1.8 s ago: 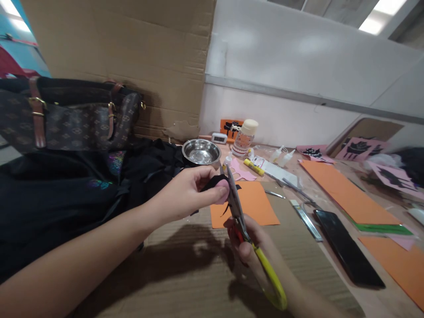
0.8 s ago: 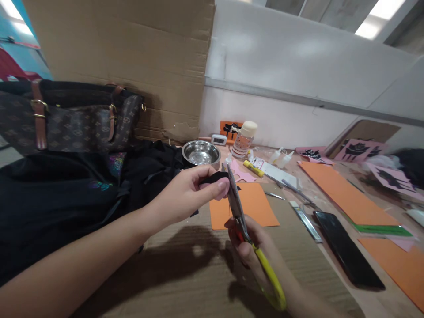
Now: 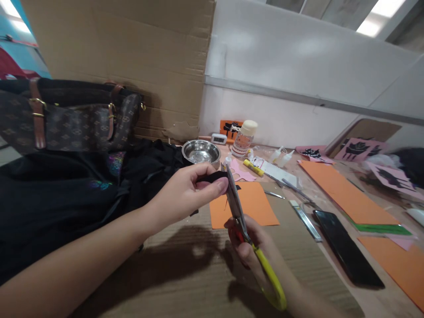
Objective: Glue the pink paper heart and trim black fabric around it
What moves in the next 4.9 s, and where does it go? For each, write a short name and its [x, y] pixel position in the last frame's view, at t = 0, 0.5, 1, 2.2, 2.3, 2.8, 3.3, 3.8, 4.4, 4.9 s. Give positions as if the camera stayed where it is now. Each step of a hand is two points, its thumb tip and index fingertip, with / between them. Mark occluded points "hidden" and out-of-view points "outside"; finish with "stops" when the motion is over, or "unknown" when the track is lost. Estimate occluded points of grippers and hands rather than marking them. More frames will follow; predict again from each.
pink paper heart backed with black fabric: [217, 180] [216, 179] [216, 180] [211, 169] [211, 169] [214, 179] stops
left hand: [232, 182]/[220, 188] [231, 182]/[219, 188] [232, 182]/[216, 189] [224, 171]/[205, 180] [224, 171]/[205, 179] [230, 184]/[206, 187] [231, 186]/[206, 191] stops

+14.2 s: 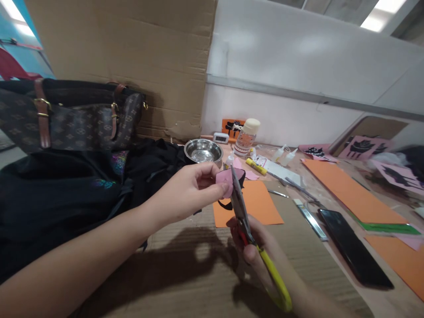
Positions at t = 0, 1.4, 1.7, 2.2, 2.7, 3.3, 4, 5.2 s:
scissors with yellow and red handles: [251, 238] [252, 239] [252, 239] [254, 237] [260, 241] [275, 241] [288, 241] [289, 246]
pink paper heart backed with black fabric: [227, 180] [227, 182] [227, 182] [226, 183] [236, 192] [274, 194] [268, 204] [267, 208]
left hand: [235, 186]/[224, 191] [235, 186]/[220, 192] [235, 186]/[218, 191] [235, 176]/[219, 182] [245, 190]/[238, 200] [282, 197]/[277, 204] [268, 204]/[276, 217] [269, 209]/[270, 220]
right hand: [245, 251]/[229, 235] [245, 254]/[229, 235] [244, 254]/[229, 234] [243, 251]/[228, 231] [256, 256]/[234, 233] unknown

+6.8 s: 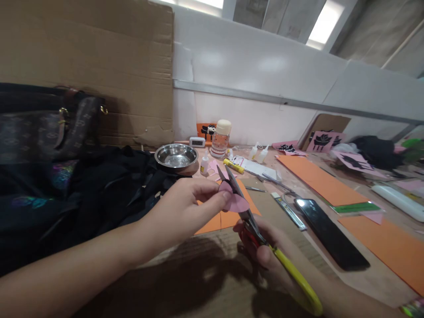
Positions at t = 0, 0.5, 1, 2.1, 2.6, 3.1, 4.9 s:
pink paper heart backed with black fabric: [232, 198] [231, 198] [230, 197] [224, 198] [229, 202] [229, 204] [232, 208]
left hand: [231, 194]/[238, 211] [233, 192]/[241, 209] [232, 193]/[238, 209] [228, 184]/[227, 205] [227, 188]/[227, 208] [228, 190]/[226, 211] [228, 193]/[232, 214]

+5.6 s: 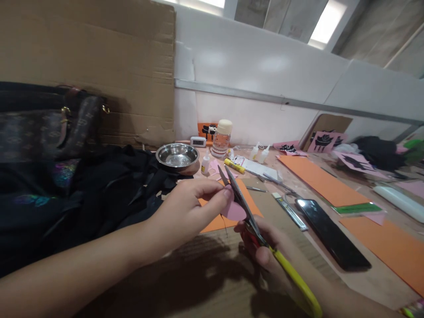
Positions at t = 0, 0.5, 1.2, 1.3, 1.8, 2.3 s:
scissors with yellow and red handles: [260, 238] [260, 239] [260, 238] [260, 237] [265, 232] [270, 240]
pink paper heart backed with black fabric: [233, 208] [230, 207] [228, 205] [227, 200] [225, 203] [231, 210]
left hand: [231, 193]/[234, 213] [229, 193]/[226, 215] [228, 191]/[226, 213] [228, 187]/[227, 208] [234, 190]/[234, 192] [240, 193]/[231, 204]

